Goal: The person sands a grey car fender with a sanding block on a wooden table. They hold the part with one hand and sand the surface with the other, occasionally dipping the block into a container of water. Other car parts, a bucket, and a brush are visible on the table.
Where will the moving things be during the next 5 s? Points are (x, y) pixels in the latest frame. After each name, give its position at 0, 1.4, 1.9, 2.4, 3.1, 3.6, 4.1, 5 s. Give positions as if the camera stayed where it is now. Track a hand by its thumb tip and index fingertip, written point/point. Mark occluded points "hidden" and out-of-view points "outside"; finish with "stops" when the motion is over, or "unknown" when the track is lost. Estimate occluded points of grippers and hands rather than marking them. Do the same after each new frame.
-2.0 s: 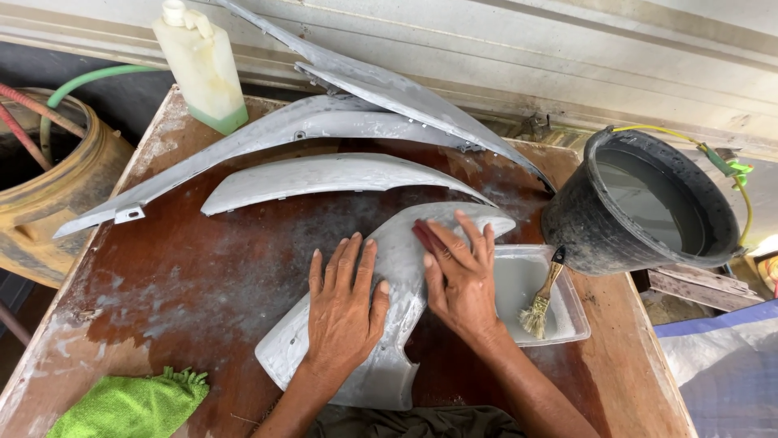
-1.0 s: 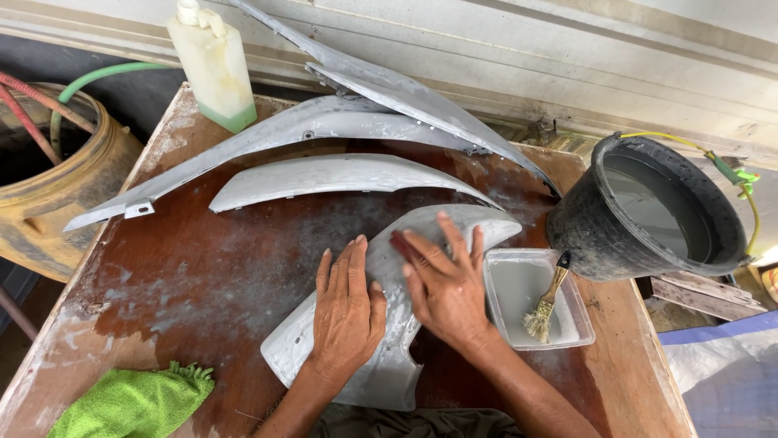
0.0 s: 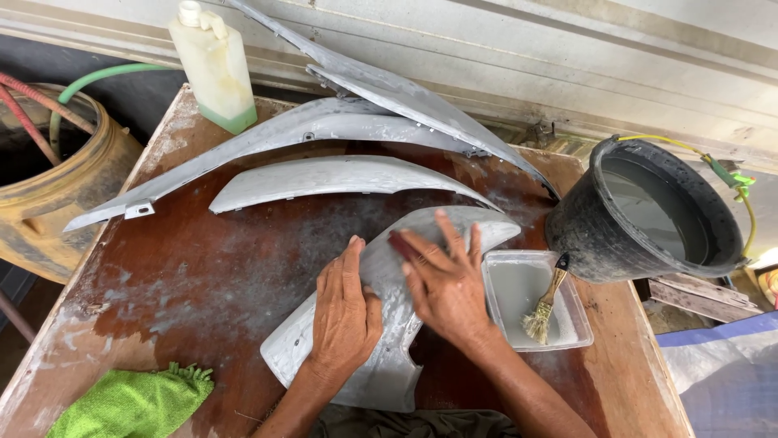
dark red sanding block: (402, 246) (446, 235) (436, 251) (520, 248) (533, 279) (424, 272) (381, 289) (392, 270)
wide grey fender panel: (384, 302) (382, 301) (384, 300) (382, 297) (382, 297) (383, 300) (378, 313) (381, 318)
left hand: (366, 295)/(358, 244) (371, 294)/(358, 243) (373, 295)/(358, 245) (467, 318)/(470, 280) (525, 324)/(510, 302) (372, 260)/(372, 232) (338, 273)/(336, 285) (339, 278)/(334, 297)
right hand: (406, 262)/(399, 244) (444, 250)/(438, 238) (436, 267)/(429, 253) (520, 265)/(513, 245) (535, 290)/(531, 290) (427, 290)/(418, 272) (382, 307)/(377, 292) (394, 288)/(389, 273)

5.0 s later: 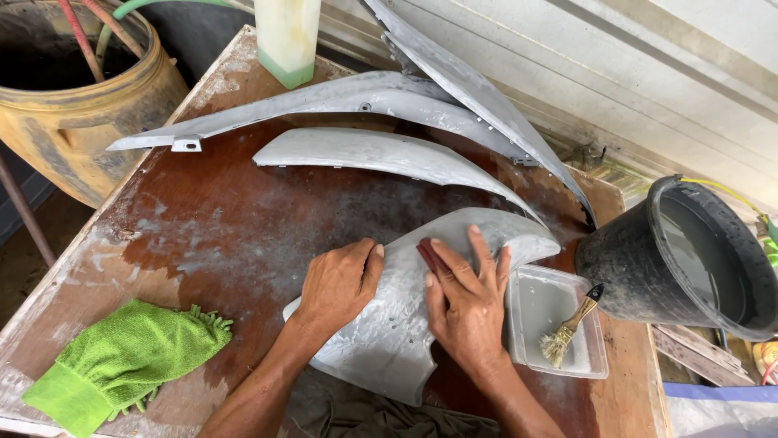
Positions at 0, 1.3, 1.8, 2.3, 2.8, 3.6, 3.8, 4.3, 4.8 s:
dark red sanding block: (432, 257) (421, 267) (427, 260) (419, 258) (427, 253) (414, 258) (422, 253) (452, 238) (414, 256)
left hand: (376, 253)/(367, 270) (387, 256)/(394, 228) (391, 272)/(411, 238) (370, 243)/(357, 281) (374, 248)/(362, 278) (371, 249)/(361, 277) (370, 249)/(359, 277) (371, 244)/(362, 276) (370, 245)/(359, 281)
right hand: (430, 275)/(427, 259) (413, 296)/(417, 267) (421, 283)/(423, 257) (404, 295)/(414, 245) (419, 275)/(425, 248) (410, 279)/(410, 247) (419, 273)/(417, 243) (453, 256)/(445, 235) (429, 267)/(423, 242)

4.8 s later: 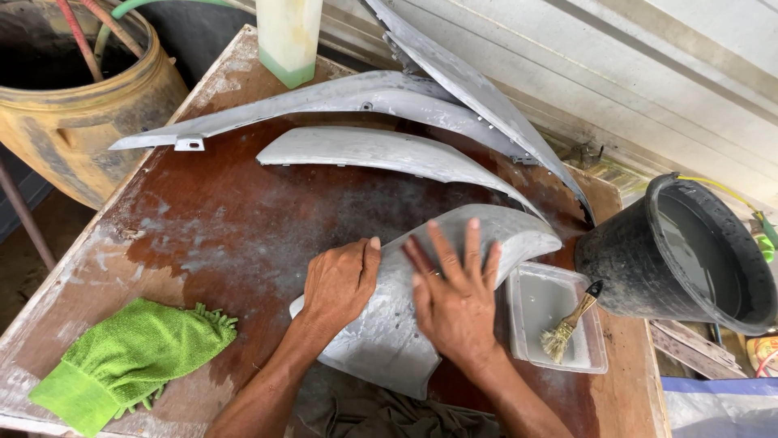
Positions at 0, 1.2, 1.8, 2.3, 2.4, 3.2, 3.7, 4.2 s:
dark red sanding block: (417, 255) (428, 255) (409, 290) (424, 292) (437, 279) (453, 284) (436, 310) (440, 308)
right hand: (432, 266)/(425, 242) (428, 278)/(430, 272) (407, 311)/(405, 287) (426, 312)/(421, 294) (434, 299)/(436, 294) (450, 303)/(442, 280) (438, 325)/(424, 304) (442, 323)/(431, 311)

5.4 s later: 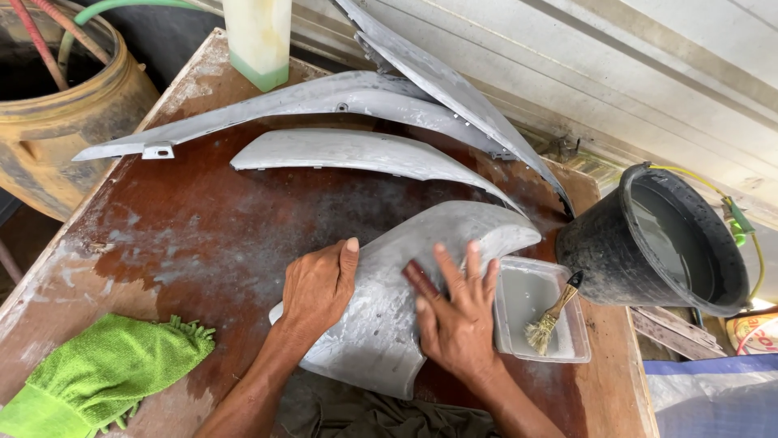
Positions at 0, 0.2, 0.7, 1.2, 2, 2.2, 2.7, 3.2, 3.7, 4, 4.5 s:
dark red sanding block: (421, 280) (430, 267) (411, 274) (423, 258) (414, 255) (393, 276) (404, 257) (403, 252) (377, 268) (392, 255) (428, 245)
right hand: (421, 294)/(411, 271) (428, 281)/(422, 267) (409, 295)/(405, 271) (426, 274)/(418, 255) (416, 273)/(413, 258) (392, 296)/(388, 271) (406, 272)/(392, 248) (403, 270)/(391, 244) (378, 291)/(377, 274) (392, 270)/(383, 249) (426, 260)/(420, 245)

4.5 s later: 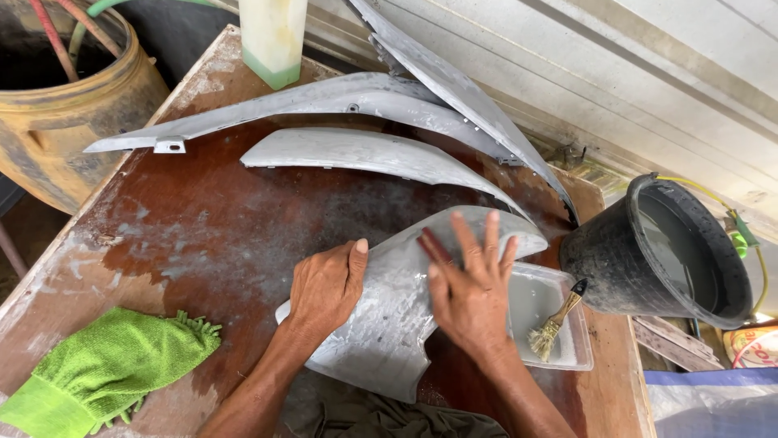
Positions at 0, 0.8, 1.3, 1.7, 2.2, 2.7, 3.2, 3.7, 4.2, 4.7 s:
dark red sanding block: (434, 248) (422, 261) (409, 284) (407, 289) (426, 274) (429, 281) (419, 303) (435, 292) (451, 278) (430, 293)
right hand: (432, 263)/(426, 248) (420, 278)/(419, 265) (406, 304)/(403, 282) (406, 309)/(404, 292) (426, 291)/(422, 281) (426, 300)/(420, 282) (420, 320)/(410, 302) (439, 307)/(422, 287) (449, 294)/(439, 274) (430, 309)/(423, 300)

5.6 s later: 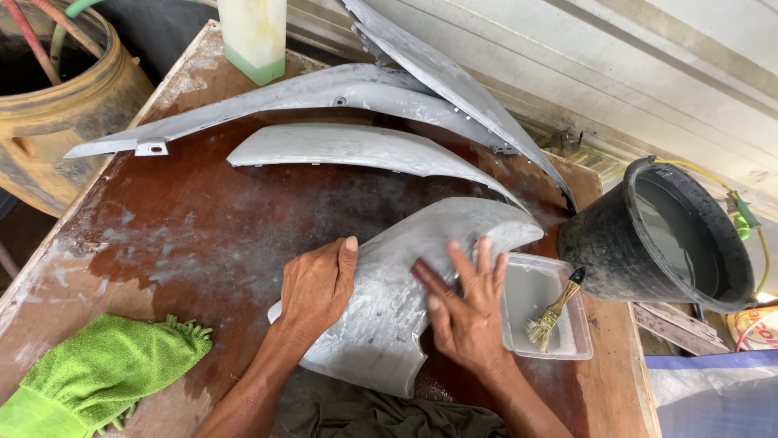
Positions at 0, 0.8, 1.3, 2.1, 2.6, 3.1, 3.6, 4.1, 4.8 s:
dark red sanding block: (429, 277) (452, 262) (452, 270) (435, 274) (440, 264) (465, 242) (437, 272) (436, 282) (517, 265)
wide grey fender panel: (383, 293) (383, 291) (382, 295) (384, 292) (383, 294) (383, 291) (385, 291) (385, 292) (407, 286)
left hand: (351, 242)/(339, 282) (350, 242)/(338, 281) (350, 244)/(338, 284) (352, 241)/(347, 271) (350, 241)/(346, 276) (349, 241)/(345, 275) (352, 241)/(346, 274) (353, 244)/(339, 285) (437, 298)/(437, 250)
right hand: (433, 293)/(421, 279) (450, 277)/(441, 263) (451, 282)/(440, 271) (435, 288)/(423, 273) (441, 277)/(430, 264) (463, 258)/(453, 240) (436, 289)/(423, 269) (439, 295)/(423, 275) (510, 283)/(503, 259)

